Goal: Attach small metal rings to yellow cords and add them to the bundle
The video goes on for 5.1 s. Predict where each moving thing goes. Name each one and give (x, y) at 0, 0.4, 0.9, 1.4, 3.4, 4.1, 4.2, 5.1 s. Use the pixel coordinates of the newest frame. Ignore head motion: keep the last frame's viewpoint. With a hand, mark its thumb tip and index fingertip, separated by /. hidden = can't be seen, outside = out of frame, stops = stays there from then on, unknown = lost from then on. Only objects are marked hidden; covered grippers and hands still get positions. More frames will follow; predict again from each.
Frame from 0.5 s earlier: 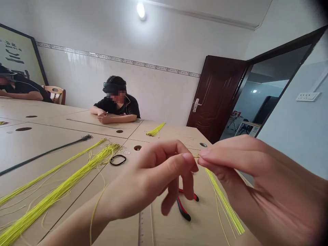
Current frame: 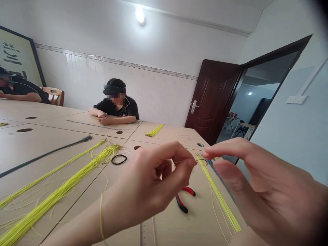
clear plastic ruler: (148, 231) (148, 231) (148, 231) (148, 231) hidden (143, 243) (153, 239) (191, 229)
yellow cord with metal ring: (197, 161) (198, 162) (193, 158) (194, 161) (126, 177) (134, 184) (134, 186) (166, 215)
left hand: (189, 162)/(192, 175) (187, 167)/(194, 176) (182, 165)/(184, 175) (182, 167)/(188, 178) (136, 156)/(137, 160) (147, 167)/(145, 173) (147, 170)/(145, 176) (166, 214)/(160, 224)
right hand: (215, 159)/(207, 156) (208, 156)/(204, 164) (200, 160)/(200, 162) (198, 162)/(197, 165) unknown

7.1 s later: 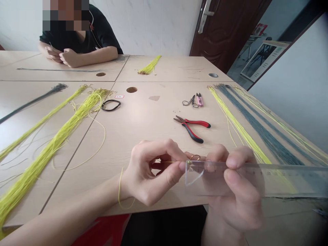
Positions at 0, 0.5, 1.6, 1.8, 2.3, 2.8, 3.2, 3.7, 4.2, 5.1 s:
clear plastic ruler: (259, 180) (257, 180) (162, 145) stops
yellow cord with metal ring: (186, 162) (185, 158) (176, 133) (190, 154) (195, 161) (194, 164) (194, 167) stops
left hand: (187, 164)/(182, 176) (183, 154)/(180, 164) (175, 137)/(173, 146) (181, 157)/(184, 162) (183, 164)/(193, 163) (189, 169)/(194, 174) (190, 170)/(192, 177) (190, 170)/(191, 177) (190, 171)/(192, 179) (188, 171)/(189, 178)
right hand: (228, 170)/(236, 171) (225, 168)/(230, 170) (180, 157)/(185, 171) (219, 159)/(206, 173) (202, 158)/(197, 169) (201, 161)/(201, 170) (201, 163)/(201, 171) (199, 164)/(200, 171) (199, 165)/(199, 170) (196, 168)/(198, 172)

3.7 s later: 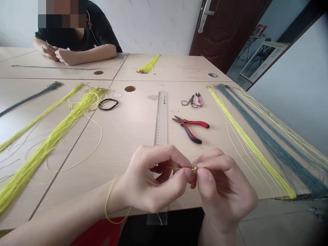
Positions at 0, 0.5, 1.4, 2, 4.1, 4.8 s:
yellow cord with metal ring: (192, 169) (191, 170) (191, 169) (190, 169) hidden (233, 132)
left hand: (188, 173)/(188, 181) (187, 175)/(189, 183) (185, 174)/(186, 181) (185, 173)/(185, 180) (161, 123)/(157, 129) (156, 120)/(155, 124)

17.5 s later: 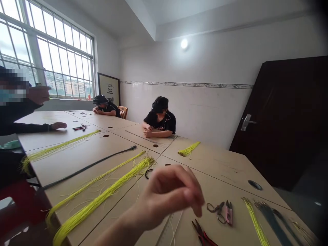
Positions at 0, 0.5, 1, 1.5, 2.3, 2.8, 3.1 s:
yellow cord with metal ring: (178, 219) (192, 213) (181, 211) (201, 194) (204, 201) (200, 197) (199, 202)
left hand: (195, 195)/(203, 205) (194, 190)/(195, 194) (185, 188)/(183, 194) (201, 189)/(208, 194) (204, 194)/(203, 201) (199, 185)/(197, 193) (202, 186)/(199, 194)

